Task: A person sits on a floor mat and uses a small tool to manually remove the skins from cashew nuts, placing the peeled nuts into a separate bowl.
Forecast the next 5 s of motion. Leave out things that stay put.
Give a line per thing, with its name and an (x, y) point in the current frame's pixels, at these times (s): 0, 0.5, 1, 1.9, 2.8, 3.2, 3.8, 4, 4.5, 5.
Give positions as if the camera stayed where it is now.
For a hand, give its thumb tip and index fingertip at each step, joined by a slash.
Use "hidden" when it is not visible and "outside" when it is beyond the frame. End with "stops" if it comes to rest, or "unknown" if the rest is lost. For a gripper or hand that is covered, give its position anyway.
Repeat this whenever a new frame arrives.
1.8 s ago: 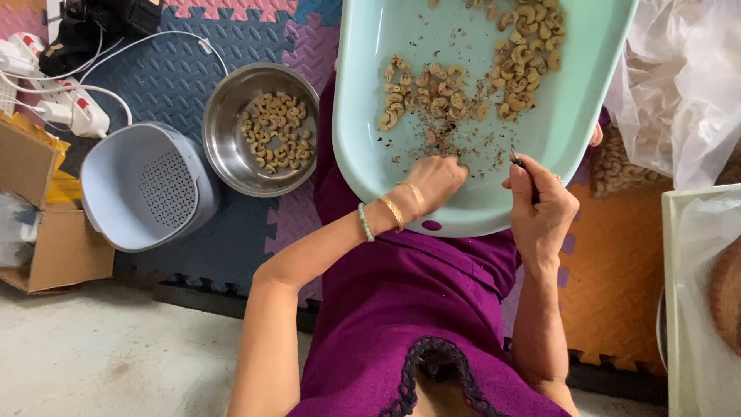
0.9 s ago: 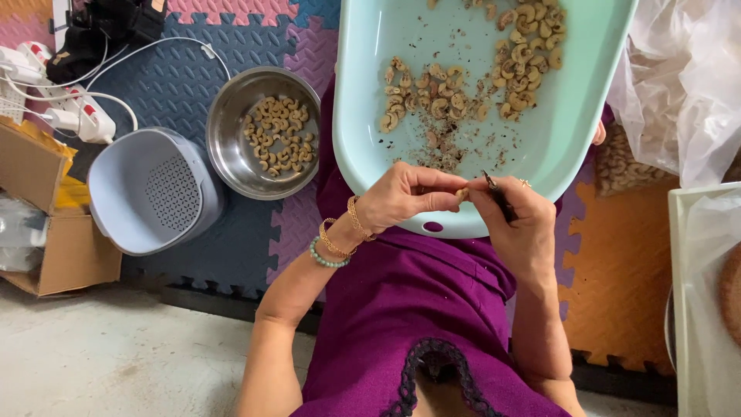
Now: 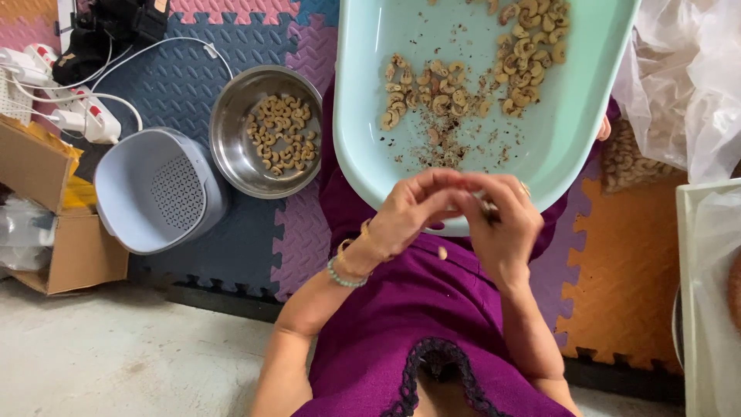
small black-handled knife: (491, 212) (522, 193) (530, 189) (624, 178) (607, 178) (513, 145) (516, 136) (511, 132) (502, 133) (511, 170)
pale cashew nut: (442, 253) hidden hidden (310, 88) (318, 121) (419, 102) (453, 112) (462, 123) (458, 132) (457, 135)
left hand: (459, 195)/(470, 179) (480, 251)/(495, 242) (476, 296)/(482, 294) (300, 93)/(296, 87) (314, 120)/(308, 112) (410, 105)/(408, 96) (442, 116)/(449, 99) (453, 134)/(461, 111) (453, 149)/(460, 120) (449, 150)/(458, 127)
right hand: (460, 188)/(465, 178) (495, 180)/(486, 175) (504, 178)/(494, 174) (616, 156)/(607, 148) (591, 168)/(588, 147) (472, 135)/(469, 113) (486, 117)/(479, 106) (470, 124)/(472, 114) (491, 138)/(488, 120) (482, 158)/(475, 146)

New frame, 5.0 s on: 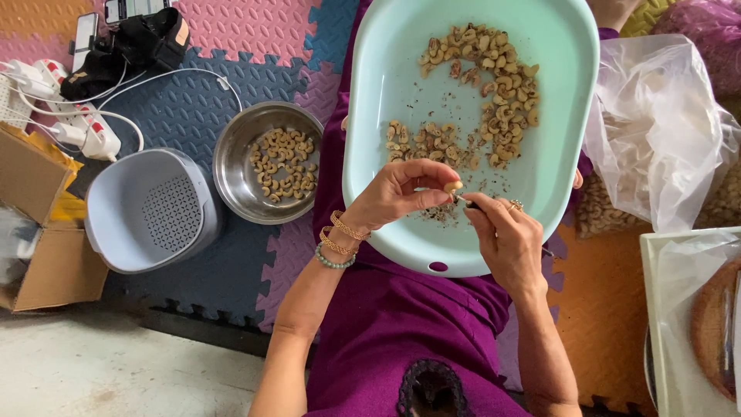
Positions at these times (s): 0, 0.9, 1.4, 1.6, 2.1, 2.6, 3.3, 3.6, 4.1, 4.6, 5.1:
small black-handled knife: (498, 220) (510, 230) (501, 210) (488, 203) (501, 211) (499, 228) (497, 233) (496, 231) (495, 225) stops
cashew nut with brown skin patches: hidden hidden hidden (463, 182) (471, 198) (457, 197) (453, 201) (452, 200) (448, 197) stops
left hand: (445, 198)/(453, 178) (428, 185)/(431, 183) (455, 189)/(457, 183) (460, 188)/(465, 174) (465, 216)/(476, 185) (451, 215)/(465, 183) (448, 217)/(460, 188) (448, 215)/(458, 186) stops
right hand: (473, 207)/(467, 196) (475, 203)/(477, 197) (482, 198)/(481, 190) (466, 199)/(470, 182) (474, 205)/(479, 196) (477, 216)/(467, 206) (470, 220)/(464, 210) (470, 218)/(464, 210) (468, 210)/(464, 200) stops

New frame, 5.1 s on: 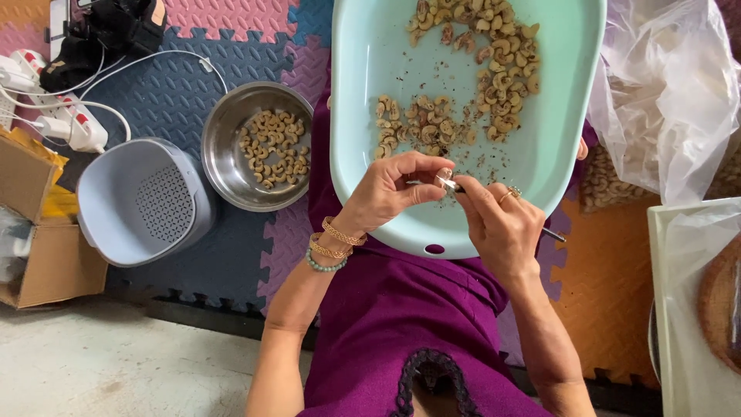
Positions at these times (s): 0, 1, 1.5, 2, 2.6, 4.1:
small black-handled knife: (492, 206) (487, 188) (486, 170) (476, 183) (482, 189) (485, 185)
left hand: (441, 195)/(447, 165) (446, 192)/(449, 162) (445, 191)/(448, 168) (440, 182)/(442, 163) stops
right hand: (466, 191)/(460, 180) (457, 180)/(462, 166) (470, 172)/(463, 166) (447, 181)/(452, 169) (456, 186)/(454, 192) (454, 177)/(451, 171)

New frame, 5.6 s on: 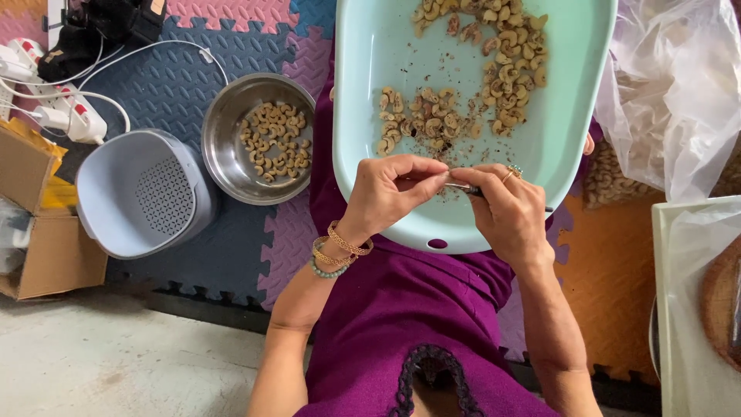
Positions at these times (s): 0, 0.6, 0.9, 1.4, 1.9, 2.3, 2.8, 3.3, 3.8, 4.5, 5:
small black-handled knife: (487, 195) (483, 192) (478, 199) (484, 189) (496, 187) (500, 179) (499, 183) (517, 180) (496, 189) (498, 178) (495, 174)
left hand: (442, 182)/(442, 167) (445, 180)/(447, 166) (444, 177)/(446, 164) (444, 172)/(443, 163) (440, 167)/(443, 163) (452, 185)/(453, 170) (451, 182)/(454, 165) (441, 174)/(447, 160) (447, 176)/(449, 164) (440, 161)/(447, 152) (448, 181)/(451, 155)
right hand: (469, 176)/(457, 175) (461, 179)/(456, 177) (465, 183)/(456, 174) (465, 177)/(458, 172) (472, 172)/(459, 179) (469, 172)/(461, 170) (465, 175)/(463, 169) (479, 172)/(476, 153) (462, 178)/(453, 170) (466, 167)/(459, 160) (463, 174)/(462, 178)

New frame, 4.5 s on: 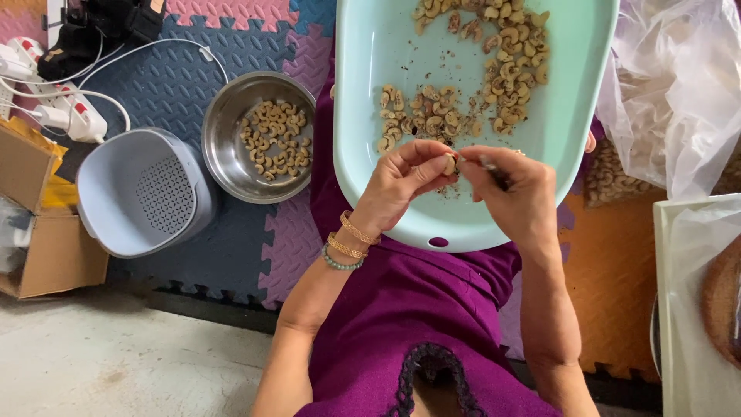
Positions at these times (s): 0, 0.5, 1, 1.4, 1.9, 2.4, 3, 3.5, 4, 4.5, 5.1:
small black-handled knife: (498, 176) (495, 171) (540, 188) (534, 185) (528, 185) (525, 195) (507, 204) (507, 208) (514, 207) (511, 200) (504, 212)
cashew nut with brown skin patches: (449, 166) (449, 168) (365, 143) hidden hidden hidden hidden hidden hidden hidden hidden
plump cashew nut: hidden hidden hidden hidden hidden (499, 89) (462, 157) (461, 170) (458, 175) stops
left hand: (440, 159)/(446, 150) (447, 179)/(450, 153) (361, 150)/(366, 131) (341, 94)/(333, 70) (509, 26)/(503, 44) (496, 100)/(509, 85) (461, 179)/(468, 142) (457, 190)/(468, 156) (456, 195)/(465, 164) (449, 186)/(459, 159) (447, 188)/(455, 157)
right hand: (465, 164)/(458, 158) (463, 172)/(461, 176) (530, 153)/(513, 147) (540, 158)/(532, 135) (532, 159)/(519, 140) (536, 166)/(514, 150) (487, 191)/(477, 168) (485, 200)/(477, 180) (488, 191)/(476, 176) (496, 189)/(486, 168) (479, 201)/(471, 182)

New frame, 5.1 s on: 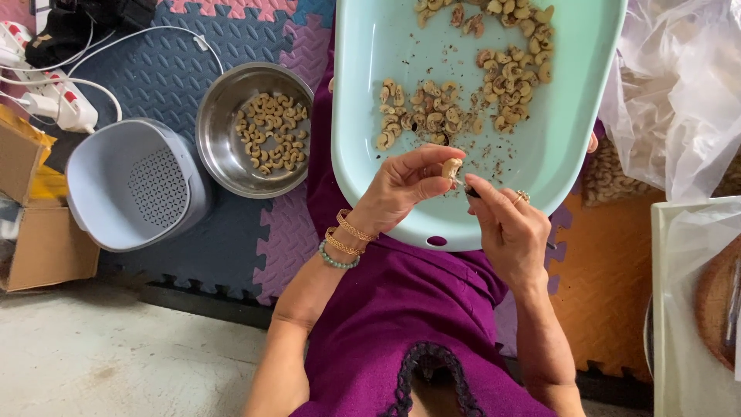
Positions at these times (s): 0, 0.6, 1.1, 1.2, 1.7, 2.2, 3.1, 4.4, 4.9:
small black-handled knife: (502, 210) (502, 202) (494, 193) (496, 193) (500, 211) (502, 210) (509, 205) (509, 205) (499, 207)
plump cashew nut: (452, 168) (449, 168) (466, 173) (467, 177) (452, 166) (451, 166) (454, 170) (451, 172) (448, 173)
left hand: (444, 185)/(453, 153) (444, 182)/(452, 153) (460, 191)/(467, 156) (464, 192)/(470, 161) (449, 179)/(452, 150) (448, 178)/(451, 150) (448, 183)/(455, 156) (447, 188)/(455, 160) (444, 193)/(446, 156)
right hand: (477, 198)/(469, 179) (481, 184)/(471, 167) (471, 181)/(476, 169) (472, 182)/(476, 171) (479, 196)/(471, 181) (483, 196)/(475, 179) (481, 186)/(478, 174) (481, 184)/(476, 171) (480, 192)/(473, 176)

